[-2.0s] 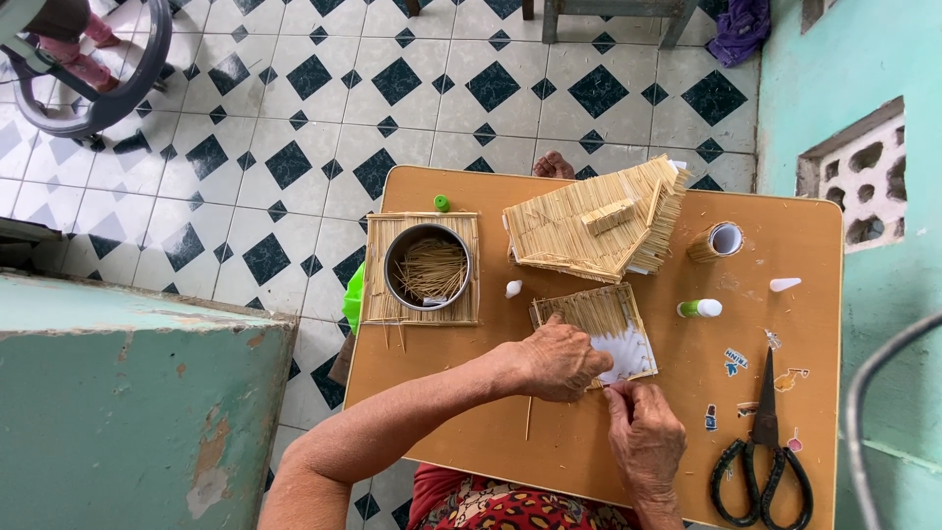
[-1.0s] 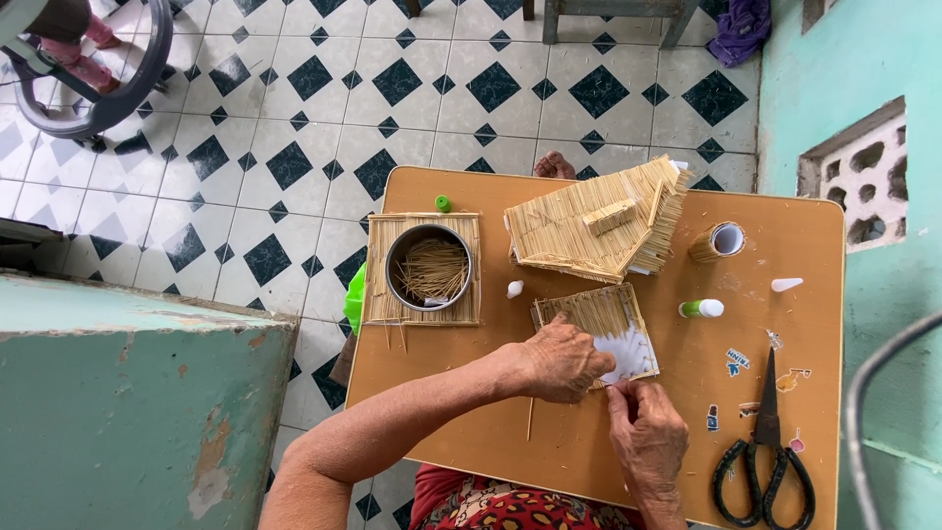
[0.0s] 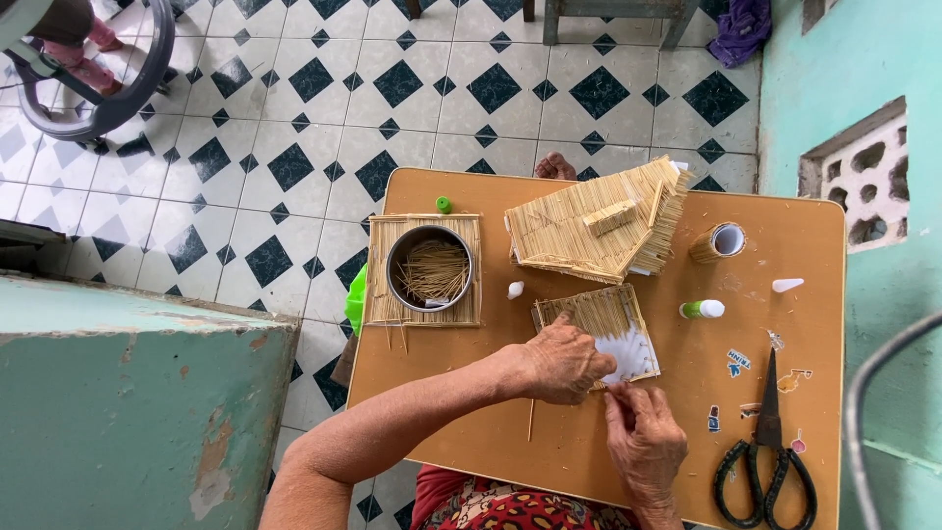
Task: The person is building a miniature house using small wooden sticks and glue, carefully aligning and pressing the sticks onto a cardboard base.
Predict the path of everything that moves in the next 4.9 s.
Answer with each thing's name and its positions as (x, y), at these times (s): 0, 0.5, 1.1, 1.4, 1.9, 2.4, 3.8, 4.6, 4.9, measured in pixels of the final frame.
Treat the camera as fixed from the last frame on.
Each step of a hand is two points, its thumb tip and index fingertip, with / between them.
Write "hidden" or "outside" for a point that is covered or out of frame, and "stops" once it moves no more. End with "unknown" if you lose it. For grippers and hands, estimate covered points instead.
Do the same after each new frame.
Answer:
thin wooden stick: hidden hidden hidden hidden hidden (599, 388) (662, 403) (607, 387) (606, 384)
left hand: (583, 376)/(586, 372) (587, 377)/(583, 377) (592, 381)/(584, 378) (596, 381)/(585, 375) (601, 385)/(586, 373) (616, 362)/(593, 373) (635, 371)/(645, 361) (587, 366)/(576, 372) (586, 366)/(568, 373)
right hand: (609, 393)/(615, 388) (615, 402)/(603, 376) (613, 400)/(602, 377) (611, 400)/(603, 377) (612, 403)/(601, 377) (619, 402)/(607, 383) (663, 423)/(667, 427) (614, 397)/(623, 403) (611, 394)/(620, 403)

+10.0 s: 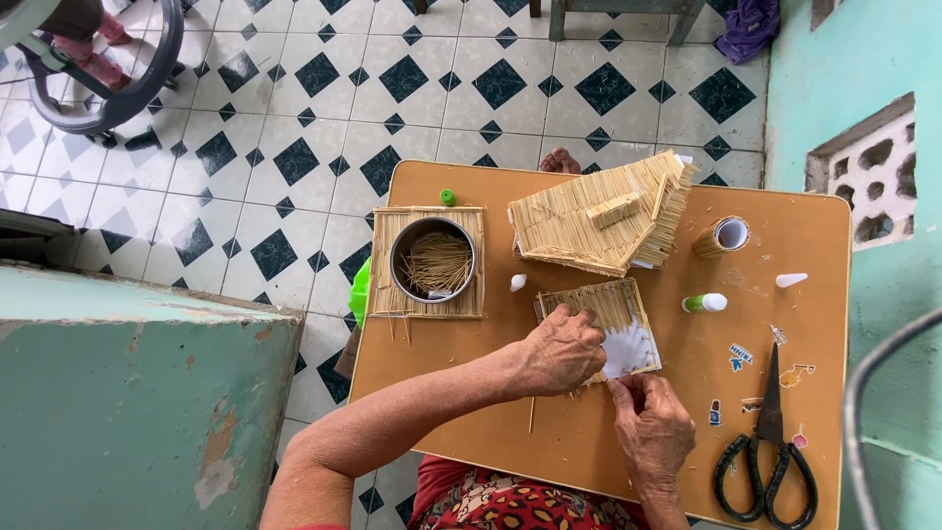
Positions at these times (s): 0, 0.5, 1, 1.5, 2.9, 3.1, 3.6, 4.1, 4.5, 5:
left hand: (590, 367)/(578, 362) (591, 365)/(578, 363) (591, 367)/(576, 361) (584, 377)/(578, 371) (592, 361)/(582, 360) (573, 346)/(593, 337) (517, 357)/(518, 349) (508, 369)/(510, 368) stops
right hand: (613, 382)/(624, 386) (610, 380)/(625, 386) (612, 392)/(606, 370) (613, 400)/(598, 363) (608, 393)/(603, 376) (603, 389)/(602, 374) (607, 394)/(609, 388) (608, 413)/(620, 420) (605, 420)/(611, 415) (603, 408)/(606, 403)

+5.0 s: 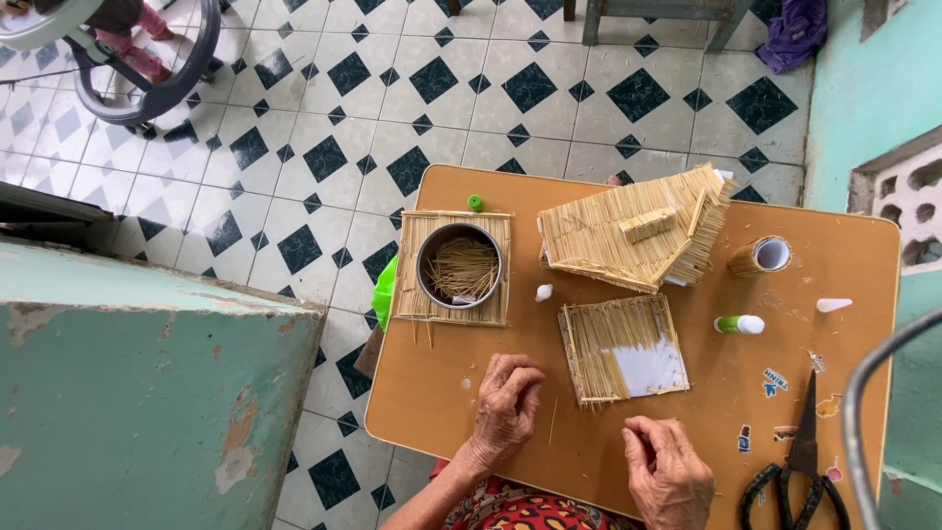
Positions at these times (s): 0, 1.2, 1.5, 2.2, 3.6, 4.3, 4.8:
left hand: (534, 380)/(540, 378) (536, 380)/(542, 379) (538, 380)/(543, 380) (537, 381)/(542, 381) (547, 303)/(528, 277) (544, 309)/(532, 286) (469, 271)/(472, 259)
right hand: (627, 427)/(630, 422) (611, 425)/(617, 421) (612, 425)/(616, 422) (614, 426)/(619, 424) (621, 432)/(625, 428) (657, 429)/(663, 425) (672, 434)/(678, 430)

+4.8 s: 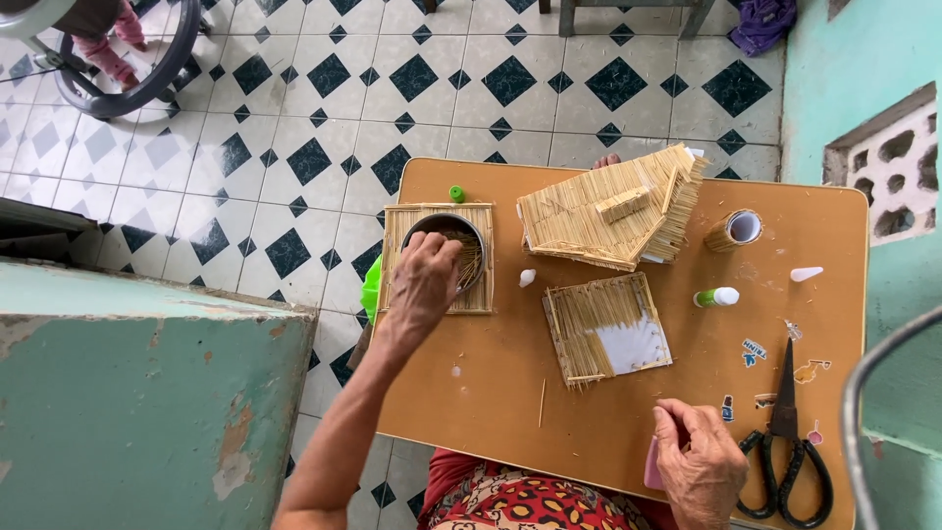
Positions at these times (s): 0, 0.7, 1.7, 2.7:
thin wooden stick: hidden hidden (543, 328) (589, 307)
left hand: (453, 261)/(455, 249) (457, 252)/(456, 250) (553, 306)/(556, 305) (599, 318)/(593, 297)
right hand: (659, 407)/(664, 403) (650, 369)/(657, 357) (564, 300)/(567, 288) (598, 297)/(597, 302)

